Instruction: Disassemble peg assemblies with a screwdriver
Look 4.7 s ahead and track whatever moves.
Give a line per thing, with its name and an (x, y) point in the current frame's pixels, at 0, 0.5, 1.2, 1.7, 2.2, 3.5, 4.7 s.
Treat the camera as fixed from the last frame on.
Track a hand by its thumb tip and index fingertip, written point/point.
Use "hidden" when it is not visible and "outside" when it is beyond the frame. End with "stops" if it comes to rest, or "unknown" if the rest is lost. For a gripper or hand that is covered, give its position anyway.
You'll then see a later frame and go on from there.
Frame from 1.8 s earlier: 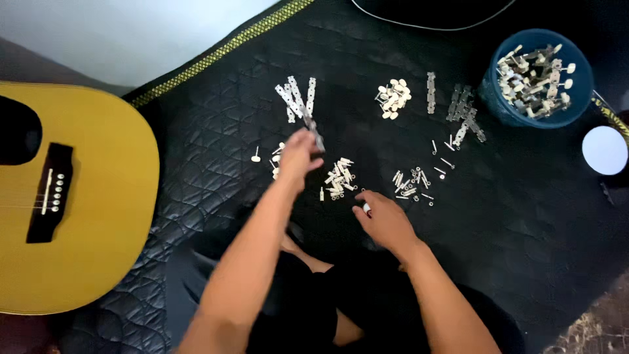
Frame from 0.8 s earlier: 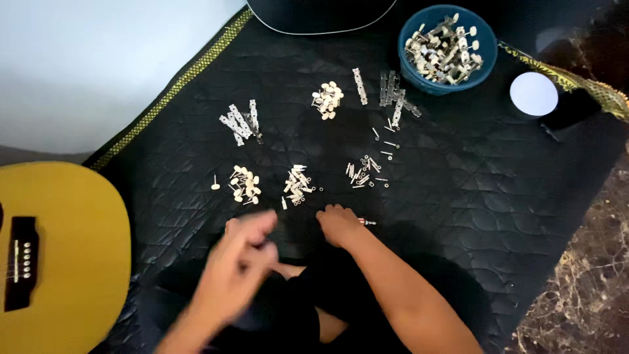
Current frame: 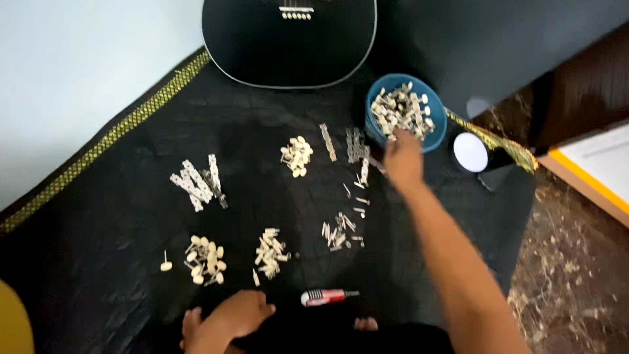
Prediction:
American flag screwdriver: (325, 296) (325, 296) (325, 296) (325, 296) (325, 296) (324, 304) (305, 313)
tuning peg assembly: hidden hidden (435, 94) (290, 268) (230, 302) (249, 293) (254, 290)
cream tuning knob with shaft: hidden hidden hidden hidden (206, 282) (235, 279) (243, 278)
right hand: (387, 146)/(389, 134) (403, 100)/(406, 83) (456, 102)/(457, 94) (310, 297)/(307, 286) (338, 288)/(336, 266) (315, 321)/(312, 271) (303, 320)/(289, 296)

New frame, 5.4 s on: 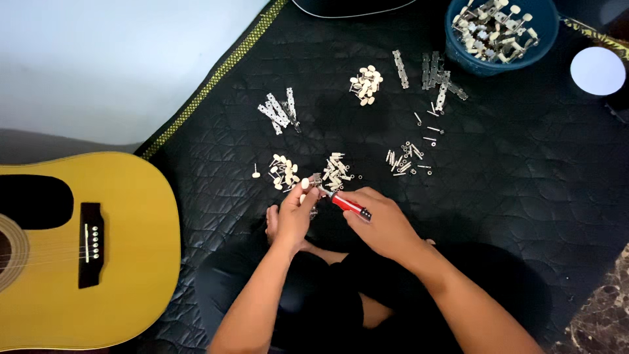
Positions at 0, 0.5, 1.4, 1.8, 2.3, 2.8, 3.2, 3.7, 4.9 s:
American flag screwdriver: (348, 205) (351, 196) (343, 183) (347, 181) (349, 182) (349, 173) stops
tuning peg assembly: (313, 194) (315, 189) (317, 191) (321, 193) (324, 198) (324, 198) (325, 200) stops
cream tuning knob with shaft: (305, 183) (307, 181) (309, 179) (313, 179) (317, 181) (317, 180) (319, 181) stops
left hand: (317, 189)/(318, 178) (321, 191)/(316, 173) (323, 195)/(323, 182) (326, 195)/(321, 180) (328, 197)/(327, 182) (329, 197)/(331, 183) (330, 198)/(333, 184) (333, 202)/(335, 185) (332, 203)/(337, 188)
right hand: (346, 212)/(337, 193) (353, 198)/(350, 183) (356, 195)/(354, 171) (359, 192)/(356, 165) (361, 184)/(362, 164) (361, 181)/(370, 156) (372, 174)/(368, 160) (365, 175)/(367, 161) (362, 177)/(365, 162)

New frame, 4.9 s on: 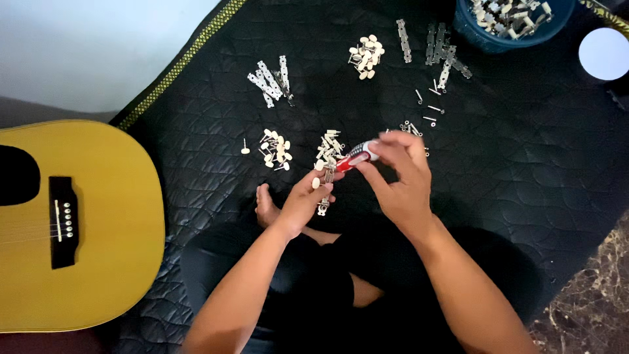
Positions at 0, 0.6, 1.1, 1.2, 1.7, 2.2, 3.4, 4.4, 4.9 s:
American flag screwdriver: (354, 158) (356, 158) (355, 156) (355, 156) (355, 155) (353, 156) (350, 156) (352, 164) (352, 179)
tuning peg assembly: (325, 185) (326, 186) (325, 185) (325, 185) (325, 185) (325, 185) (322, 184) (316, 175) (313, 174)
left hand: (330, 185)/(335, 169) (330, 185)/(335, 169) (330, 185)/(334, 170) (330, 185)/(334, 169) (330, 185)/(334, 168) (329, 184)/(334, 169) (326, 183)/(329, 167) (322, 178)/(310, 155) (314, 179)/(300, 145)
right hand: (366, 161)/(370, 143) (371, 158)/(377, 140) (367, 159)/(375, 143) (371, 159)/(376, 142) (370, 157)/(373, 139) (366, 158)/(368, 142) (364, 159)/(369, 140) (365, 165)/(375, 158) (350, 191)/(350, 171)

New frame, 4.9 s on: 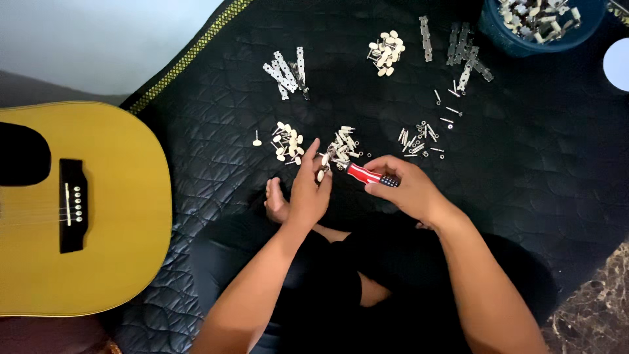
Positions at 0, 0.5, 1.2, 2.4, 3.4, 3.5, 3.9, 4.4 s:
American flag screwdriver: (368, 175) (370, 180) (491, 302) (459, 135) (471, 158) stops
tuning peg assembly: (326, 167) (333, 170) (413, 276) (412, 123) (430, 129) stops
cream tuning knob with shaft: (324, 159) (330, 160) (424, 305) (412, 108) (433, 121) (434, 121) (434, 111) (431, 113)
left hand: (327, 173)/(315, 137) (339, 175)/(332, 153) (426, 289)/(435, 247) (420, 130)/(418, 112) (430, 130)/(437, 113) (429, 133)/(438, 110) (433, 130)/(439, 111) (432, 126)/(436, 114)
right hand: (365, 187)/(365, 167) (375, 183)/(366, 171) (505, 323)/(492, 276) (472, 129)/(462, 125) (468, 168)/(471, 151) (472, 163)/(469, 149) (477, 163)/(478, 146) (483, 155)/(477, 143)

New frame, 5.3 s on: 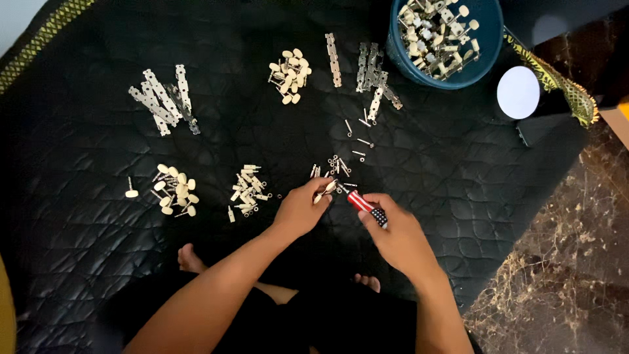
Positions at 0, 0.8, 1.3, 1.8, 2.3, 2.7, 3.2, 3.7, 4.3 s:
American flag screwdriver: (364, 206) (384, 200) (354, 196) (355, 200) (325, 94) (378, 177) (364, 212) stops
tuning peg assembly: (327, 191) (336, 193) (332, 202) (323, 182) (317, 171) (324, 166) (327, 166) stops
cream tuning knob with shaft: (330, 186) (338, 188) (328, 160) (319, 132) (310, 104) (299, 107) stops
left hand: (329, 197)/(330, 182) (339, 199)/(343, 191) (336, 209)/(343, 195) (326, 186)/(328, 174) (316, 184)/(316, 173) (322, 179)/(323, 162) (321, 173)/(327, 160) (328, 178)/(336, 165) (328, 178)/(335, 165)
right hand: (360, 215)/(362, 201) (361, 209)/(372, 206) (339, 206)/(345, 201) (345, 211)/(347, 199) (311, 110)/(317, 105) (373, 177)/(366, 170) (360, 224)/(364, 197) (356, 225)/(357, 197) (357, 224)/(357, 197)

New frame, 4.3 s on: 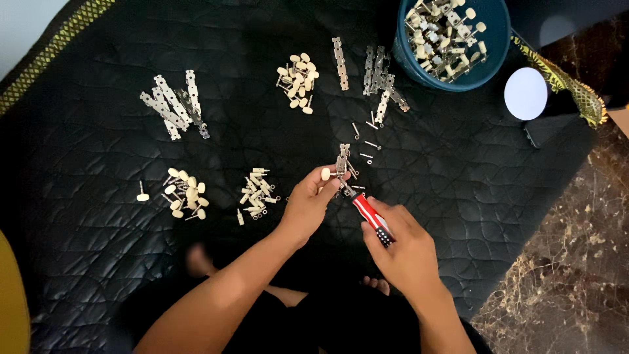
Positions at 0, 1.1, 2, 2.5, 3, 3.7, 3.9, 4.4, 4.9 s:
American flag screwdriver: (371, 215) (377, 215) (385, 198) (387, 198) (389, 196) (392, 194) (389, 193) (386, 190) (382, 200)
tuning peg assembly: (341, 169) (344, 176) (341, 171) (347, 183) (347, 187) (347, 185) (345, 186) (344, 187) (336, 180)
left hand: (337, 180)/(344, 168) (335, 187)/(342, 171) (337, 185)/(339, 169) (345, 197)/(347, 182) (345, 194)/(351, 186) (343, 194)/(346, 185) (343, 196)/(347, 184) (341, 197)/(342, 185) (335, 188)/(335, 176)
right hand: (367, 226)/(368, 200) (375, 219)/(366, 200) (404, 206)/(409, 188) (394, 212)/(420, 193) (407, 210)/(417, 195) (409, 208)/(424, 195) (411, 204)/(428, 190) (400, 203)/(417, 177) (389, 203)/(401, 188)

